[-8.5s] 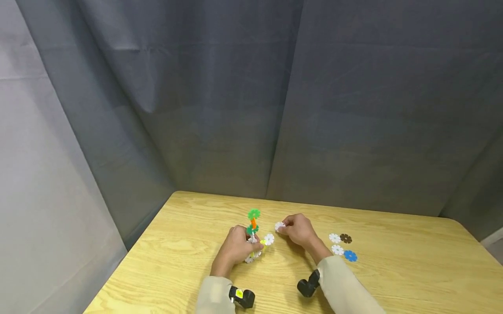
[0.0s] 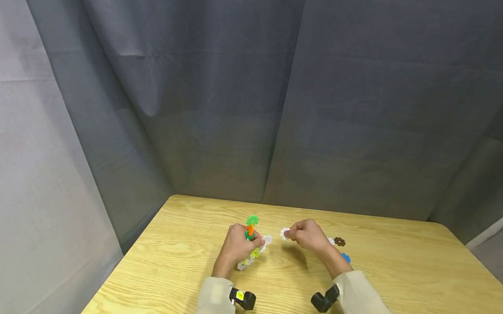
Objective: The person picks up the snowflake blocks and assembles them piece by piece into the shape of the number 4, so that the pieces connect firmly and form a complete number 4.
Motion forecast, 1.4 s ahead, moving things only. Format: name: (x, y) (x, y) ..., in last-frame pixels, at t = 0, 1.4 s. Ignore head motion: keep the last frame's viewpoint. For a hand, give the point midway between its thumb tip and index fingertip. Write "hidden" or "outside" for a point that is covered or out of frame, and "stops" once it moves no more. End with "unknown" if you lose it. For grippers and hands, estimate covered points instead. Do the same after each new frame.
white snowflake block: (285, 233) (275, 235)

